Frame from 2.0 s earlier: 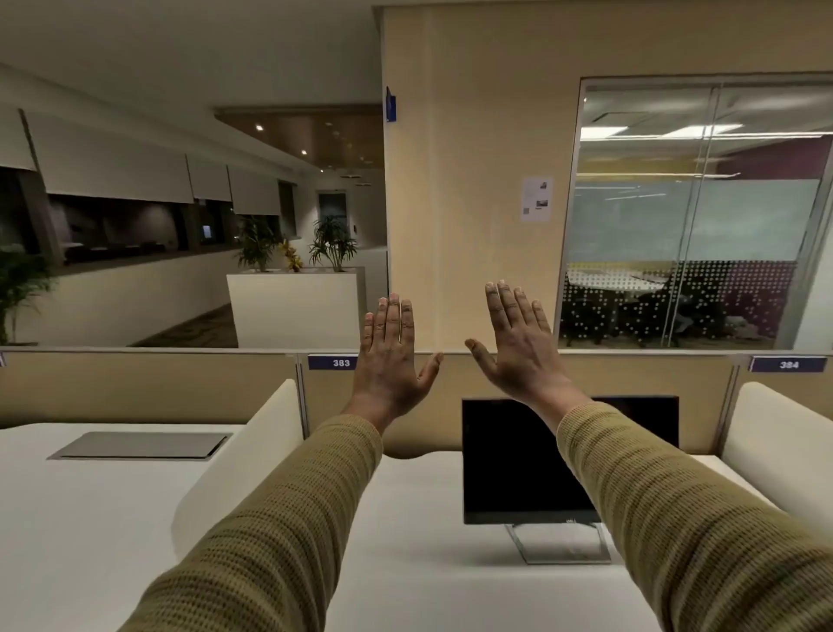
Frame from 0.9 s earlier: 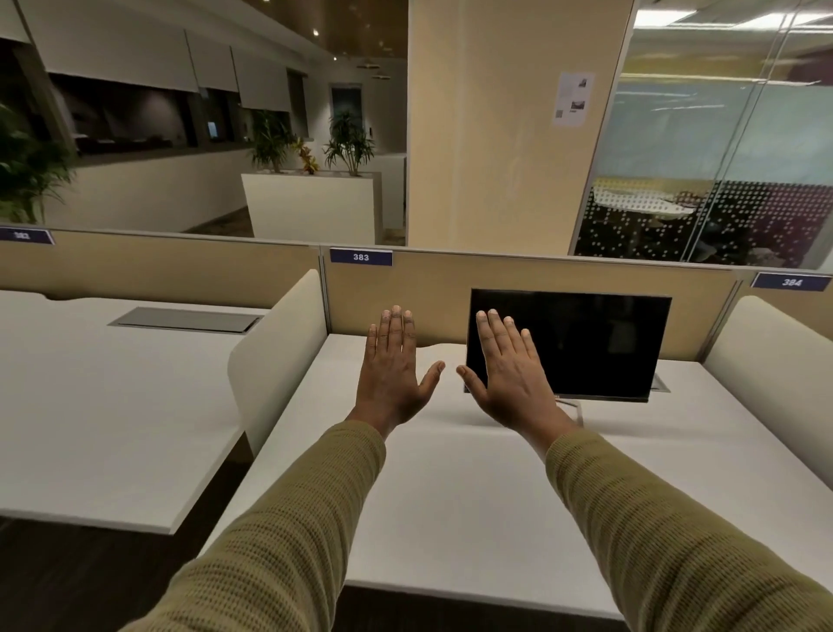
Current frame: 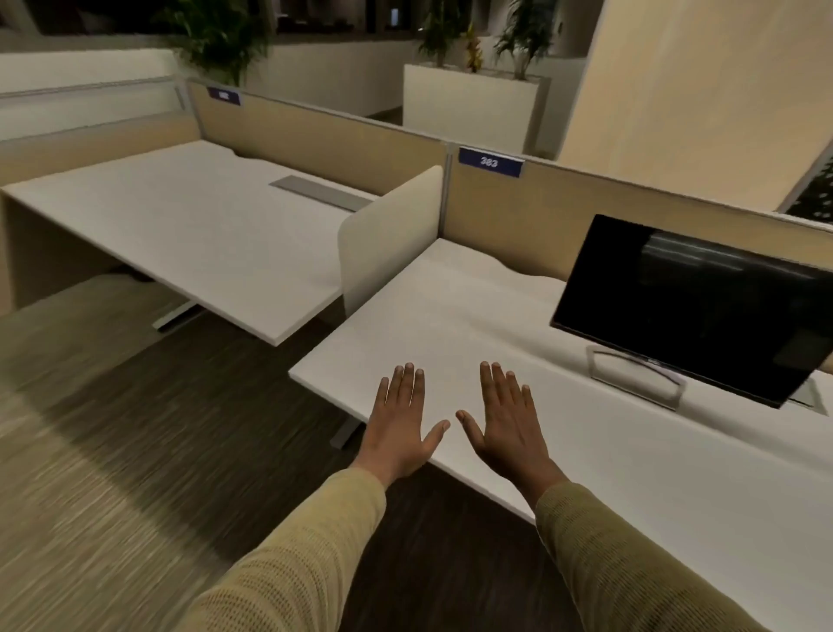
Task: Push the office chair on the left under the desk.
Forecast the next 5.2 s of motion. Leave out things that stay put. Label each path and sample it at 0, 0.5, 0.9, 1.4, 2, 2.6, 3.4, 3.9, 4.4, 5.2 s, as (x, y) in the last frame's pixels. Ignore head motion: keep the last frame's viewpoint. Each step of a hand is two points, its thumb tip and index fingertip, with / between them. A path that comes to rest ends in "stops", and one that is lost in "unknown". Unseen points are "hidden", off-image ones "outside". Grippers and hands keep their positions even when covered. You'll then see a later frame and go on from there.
left hand: (445, 418)/(417, 369) (313, 438)/(280, 400) (194, 472)/(155, 446) (72, 580)/outside outside outside unknown
right hand: (460, 410)/(489, 362) (334, 429)/(356, 379) (230, 446)/(251, 394) (112, 519)/(115, 460) outside outside unknown

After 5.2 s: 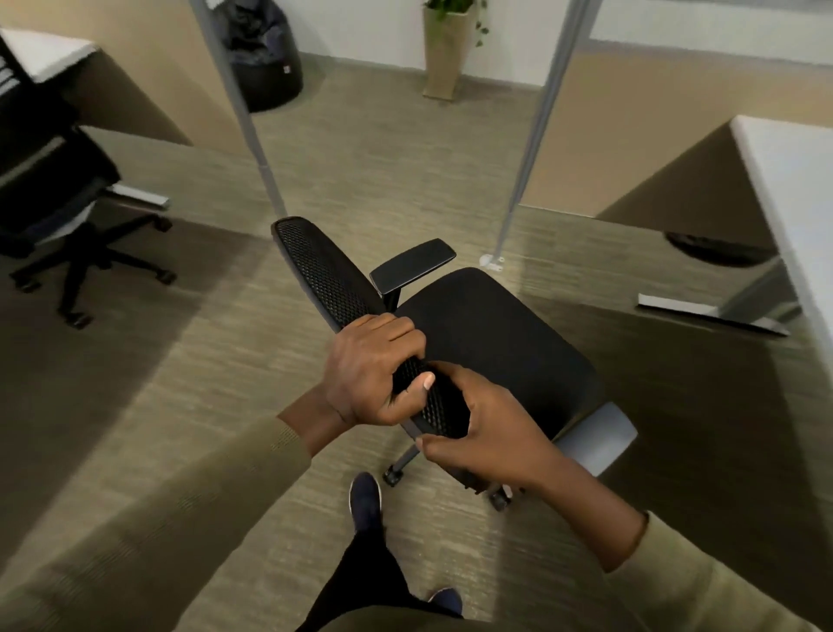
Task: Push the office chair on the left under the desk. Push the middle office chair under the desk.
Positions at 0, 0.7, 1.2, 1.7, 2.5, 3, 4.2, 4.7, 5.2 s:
black mesh-back office chair: (449, 358) (557, 286) (629, 277) (671, 271) (691, 237) (705, 358) stops
left hand: (433, 361)/(410, 356) (608, 214)/(592, 214) (690, 167)/(668, 172) (767, 144)/(739, 155) (776, 164)/(798, 158) (659, 259)/(719, 253) outside outside outside
right hand: (418, 442)/(417, 367) (578, 233)/(598, 236) (664, 178)/(686, 186) (739, 167)/(760, 173) (732, 203)/(816, 166) (638, 267)/(701, 258) outside outside unknown

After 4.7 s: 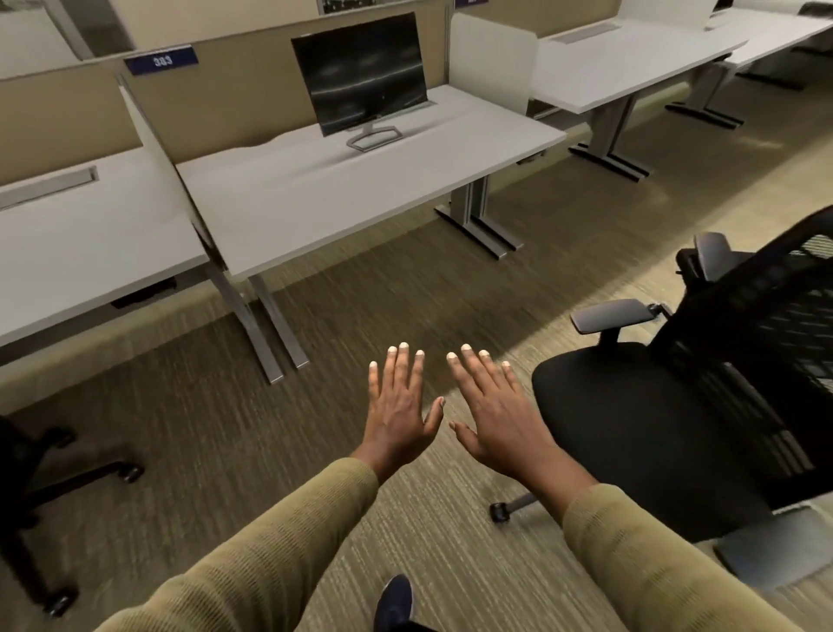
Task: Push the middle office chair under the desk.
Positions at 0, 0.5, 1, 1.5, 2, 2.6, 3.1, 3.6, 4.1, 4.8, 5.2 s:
black mesh-back office chair: (696, 417) (696, 417) (696, 417) (696, 417) (671, 389) (636, 418) (584, 412) (531, 376) (484, 337) (422, 301) (389, 285)
left hand: (450, 399)/(423, 353) (678, 459)/(626, 399) (818, 426)/(766, 375) outside outside outside outside/(818, 381) (717, 362)/(640, 337) (617, 268)/(561, 288) (467, 202)/(426, 223) (405, 203)/(367, 189)
right hand: (458, 424)/(464, 356) (718, 491)/(726, 405) outside outside outside outside outside/(824, 276) (768, 288)/(730, 245) (631, 231)/(607, 212) (496, 181)/(483, 173) (450, 168)/(439, 153)

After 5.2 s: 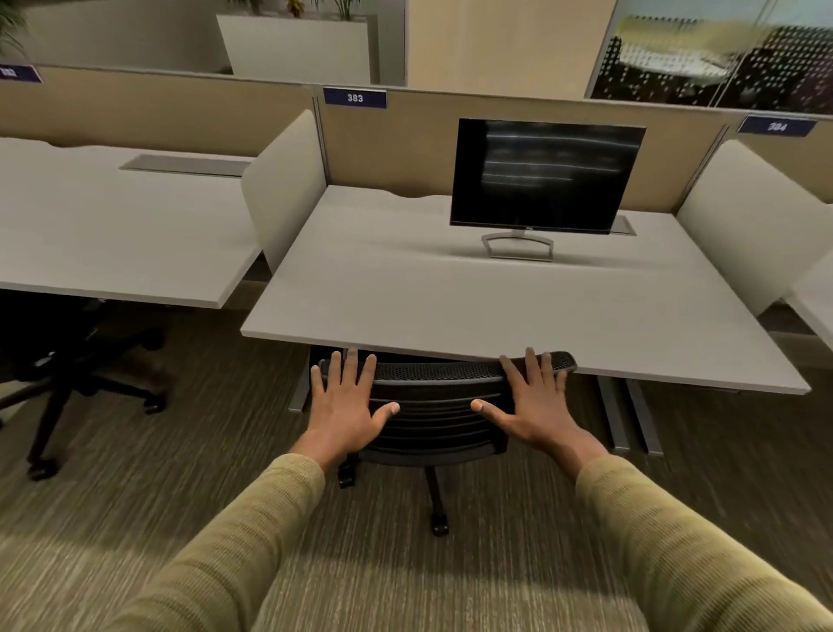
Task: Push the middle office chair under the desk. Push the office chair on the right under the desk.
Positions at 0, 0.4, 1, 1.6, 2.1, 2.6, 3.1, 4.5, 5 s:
black mesh-back office chair: (429, 410) (421, 393) (421, 387) (412, 381) stops
left hand: (394, 399)/(366, 349) (382, 379)/(352, 328) (426, 415)/(393, 350) outside unknown
right hand: (473, 401)/(502, 352) (443, 402)/(474, 342) (473, 480)/(511, 409) outside unknown

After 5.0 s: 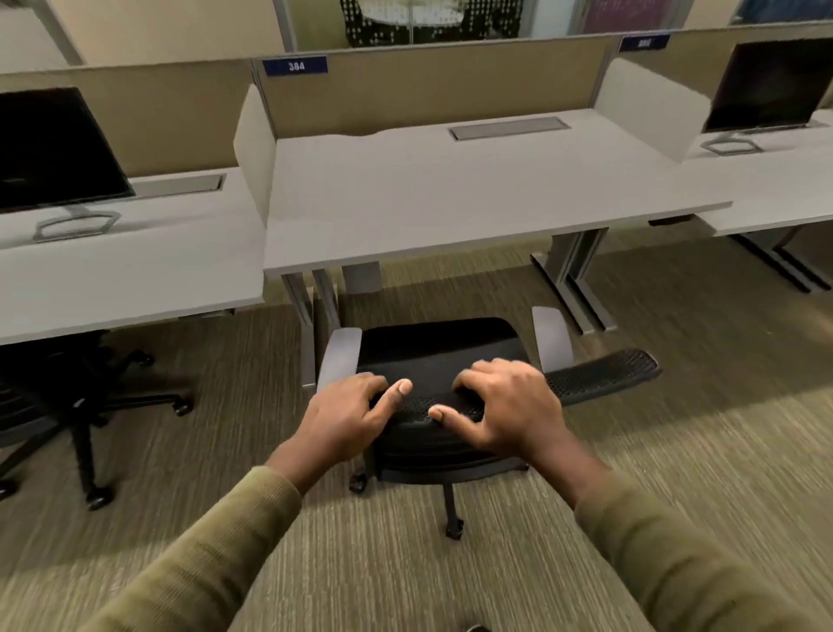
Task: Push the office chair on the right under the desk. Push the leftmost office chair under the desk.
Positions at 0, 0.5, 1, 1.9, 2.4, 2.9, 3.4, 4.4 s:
black mesh-back office chair: (456, 410) (446, 342) (433, 310) (434, 291) (434, 291) (434, 291) hidden hidden
left hand: (413, 378)/(383, 407) (427, 259)/(399, 288) (406, 211)/(382, 239) (381, 311)/(352, 276) (274, 370)/(231, 333) outside outside outside
right hand: (437, 399)/(465, 386) (441, 269)/(463, 270) (419, 218)/(440, 228) (423, 310)/(440, 270) (299, 365)/(315, 308) outside outside outside

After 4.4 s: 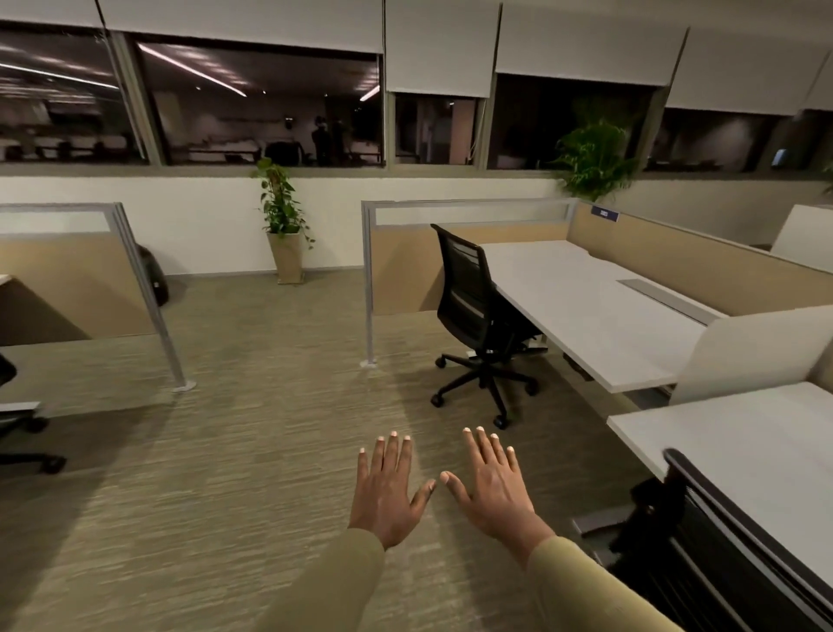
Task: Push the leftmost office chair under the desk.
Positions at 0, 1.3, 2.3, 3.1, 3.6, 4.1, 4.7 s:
black mesh-back office chair: (475, 306) (475, 306) (475, 306) (482, 303) (471, 332) (450, 344) (429, 358)
left hand: (425, 471)/(400, 429) (362, 280)/(351, 271) (418, 216)/(417, 209) (435, 230)/(437, 228) (418, 233)/(424, 235) (393, 243)/(400, 244) (374, 249)/(380, 253)
right hand: (438, 460)/(467, 418) (363, 279)/(376, 265) (424, 215)/(440, 209) unknown

